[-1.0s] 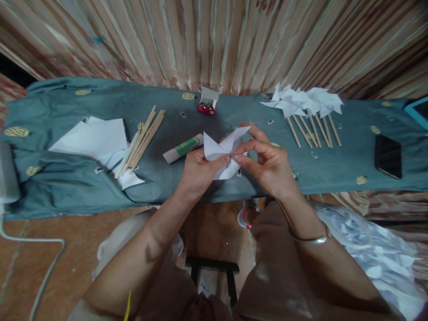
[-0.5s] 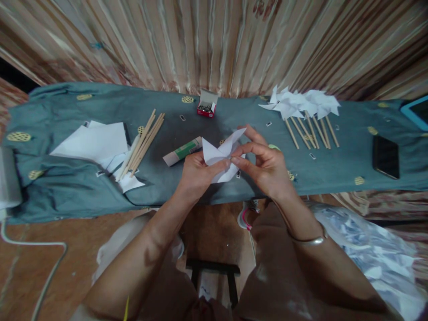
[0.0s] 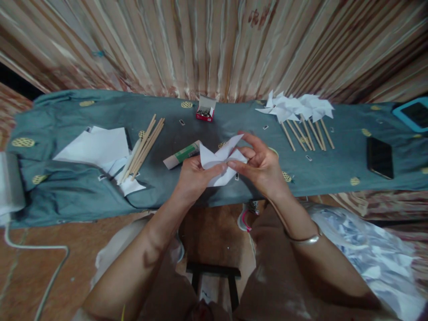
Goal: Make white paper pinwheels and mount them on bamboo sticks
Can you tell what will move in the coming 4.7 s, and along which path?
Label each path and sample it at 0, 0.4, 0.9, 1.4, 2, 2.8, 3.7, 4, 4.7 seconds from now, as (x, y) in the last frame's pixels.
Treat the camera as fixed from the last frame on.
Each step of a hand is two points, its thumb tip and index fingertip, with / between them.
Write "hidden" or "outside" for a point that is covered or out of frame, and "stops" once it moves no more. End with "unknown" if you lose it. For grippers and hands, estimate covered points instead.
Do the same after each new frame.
white paper pinwheel: (223, 161) (225, 161) (226, 161) (225, 161) (226, 160) (223, 159) (225, 150) (231, 151) (237, 153)
left hand: (230, 165)/(224, 163) (233, 163)/(226, 161) (232, 163)/(228, 157) (232, 163)/(227, 158) (233, 163)/(227, 161) (229, 161)/(221, 162) (170, 137)/(174, 141) (147, 149)/(150, 145) (148, 144)/(150, 140)
right hand: (228, 165)/(236, 135) (230, 162)/(237, 135) (231, 161)/(238, 138) (230, 161)/(236, 141) (230, 161)/(237, 142) (225, 164)/(231, 144) (227, 151)/(231, 140) (232, 152)/(236, 139) (240, 153)/(246, 138)

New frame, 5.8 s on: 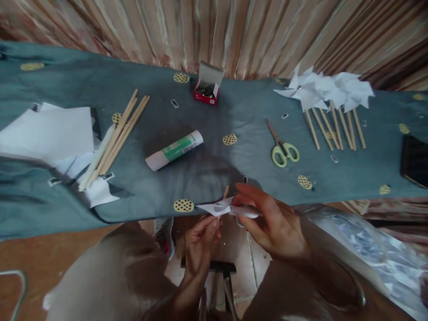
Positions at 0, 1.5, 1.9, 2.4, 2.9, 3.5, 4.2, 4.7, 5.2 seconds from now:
white paper pinwheel: (225, 208) (223, 193) (222, 189) (221, 185) (234, 188) (281, 188) (246, 46) (254, 83) (268, 86)
bamboo stick: (219, 212) (219, 220) (218, 232) (219, 239) (228, 248) (265, 281) (217, 151) (225, 154) (231, 161)
left hand: (221, 220)/(220, 219) (219, 221)/(219, 219) (224, 224)/(221, 218) (228, 229)/(222, 220) (240, 240)/(233, 228) (296, 287)/(265, 239) (239, 151)/(224, 142) (241, 151)/(230, 144) (249, 160)/(235, 152)
right hand: (239, 209)/(234, 185) (228, 192)/(231, 172) (226, 187)/(227, 170) (224, 185)/(224, 167) (234, 191)/(233, 169) (290, 199)/(276, 162) (326, 35)/(288, 63) (275, 98)/(267, 105) (296, 100)/(272, 109)

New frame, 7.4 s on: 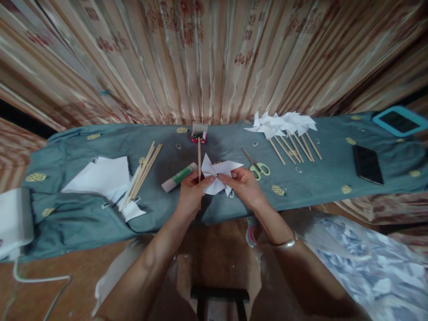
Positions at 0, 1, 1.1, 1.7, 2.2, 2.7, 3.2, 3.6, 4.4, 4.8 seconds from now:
white paper pinwheel: (218, 176) (221, 176) (221, 176) (224, 174) (225, 174) (225, 175) (223, 174) (223, 171) (226, 165) (225, 162)
bamboo stick: (200, 174) (208, 185) (209, 186) (211, 187) (211, 188) (209, 190) (207, 192) (206, 192) (209, 197) (212, 194)
left hand: (220, 177)/(215, 174) (212, 186)/(216, 187) (213, 187)/(215, 193) (215, 189)/(213, 202) (214, 191)/(212, 204) (213, 191)/(210, 205) (211, 193)/(214, 194) (212, 191)/(206, 206) (220, 190)/(220, 188) (219, 190)/(221, 184)
right hand: (216, 179)/(218, 172) (227, 176)/(221, 175) (228, 176)/(221, 173) (233, 176)/(226, 171) (233, 175)/(228, 171) (232, 175)/(227, 173) (230, 178)/(229, 171) (227, 173)/(228, 168) (228, 162)/(232, 166) (226, 161)/(229, 163)

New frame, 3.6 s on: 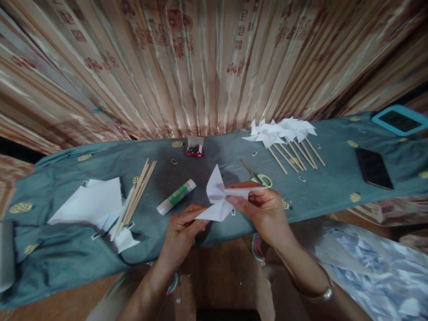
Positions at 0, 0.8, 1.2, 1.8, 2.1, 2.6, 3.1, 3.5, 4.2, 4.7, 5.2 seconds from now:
white paper pinwheel: (222, 196) (225, 186) (224, 183) (220, 183) (217, 183) (217, 188) (222, 203) (228, 203) (231, 201) (230, 192) (222, 210)
bamboo stick: (205, 217) (209, 222) (212, 218) (215, 217) (213, 218) (211, 218) (214, 209) (215, 210) (214, 214) (213, 226) (214, 261)
left hand: (211, 216)/(206, 233) (220, 215)/(221, 210) (219, 213)/(221, 204) (221, 213)/(219, 203) (221, 212)/(217, 201) (219, 211)/(217, 209) (220, 217)/(218, 227) (222, 217)/(219, 229) (221, 219)/(217, 233) (223, 222)/(222, 226) (224, 248)/(222, 239)
right hand: (227, 199)/(228, 192) (227, 185)/(232, 187) (225, 184)/(228, 183) (221, 184)/(226, 184) (220, 187)/(225, 184) (219, 190)/(221, 184) (231, 201)/(227, 200) (240, 202)/(233, 199) (239, 200)/(233, 199) (231, 191)/(231, 192) (219, 211)/(223, 211)

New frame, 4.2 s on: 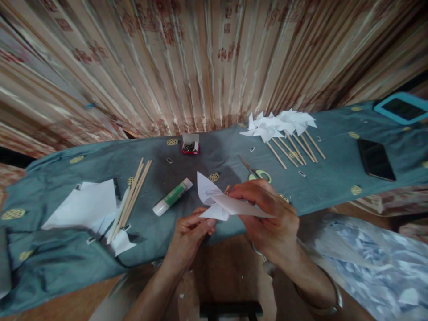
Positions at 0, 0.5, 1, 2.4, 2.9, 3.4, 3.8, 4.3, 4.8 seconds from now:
white paper pinwheel: (226, 202) (226, 191) (219, 210) (224, 221) (224, 221) (224, 221) (221, 209) (225, 177) (217, 175)
bamboo stick: (211, 214) (210, 227) (212, 262) (221, 277) (223, 276) (225, 280) (224, 263) (226, 224) (219, 218)
left hand: (218, 219)/(214, 234) (220, 223)/(219, 227) (222, 249)/(220, 238) (228, 268)/(228, 257) (230, 268)/(229, 257) (231, 269)/(230, 259) (231, 255)/(228, 243) (235, 217)/(228, 210) (226, 212)/(221, 206)
right hand: (235, 200)/(228, 200) (227, 191)/(227, 191) (216, 211)/(220, 210) (223, 224)/(230, 221) (224, 223)/(231, 221) (221, 225)/(229, 222) (220, 211)/(223, 211) (252, 167)/(243, 172) (240, 178)/(241, 181)

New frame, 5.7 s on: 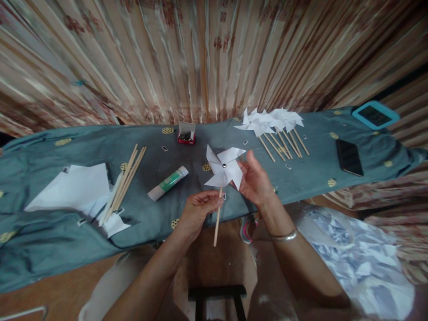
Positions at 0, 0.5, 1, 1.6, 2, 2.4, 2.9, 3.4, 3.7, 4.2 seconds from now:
white paper pinwheel: (224, 166) (224, 168) (223, 170) (220, 182) (217, 190) (211, 196) (218, 197) (222, 201) (217, 214) (221, 208)
bamboo stick: (219, 206) (218, 209) (215, 207) (206, 194) (198, 192) (195, 193) (200, 192) (206, 196) (208, 197) (211, 201)
left hand: (227, 200)/(223, 196) (227, 200)/(223, 196) (225, 201)/(220, 195) (212, 194)/(210, 192) (206, 194)/(207, 191) (211, 200)/(208, 199) (203, 190)/(209, 197) (205, 197)/(208, 208) (213, 198)/(208, 206) (214, 207)/(210, 213)
right hand: (244, 149)/(218, 163) (244, 153)/(224, 157) (223, 170)/(225, 169) (225, 186)/(225, 183) (227, 193)/(221, 191) (221, 200)/(217, 195) (229, 200)/(223, 194) (232, 204)/(225, 195) (232, 212)/(217, 205) (234, 210)/(224, 202)

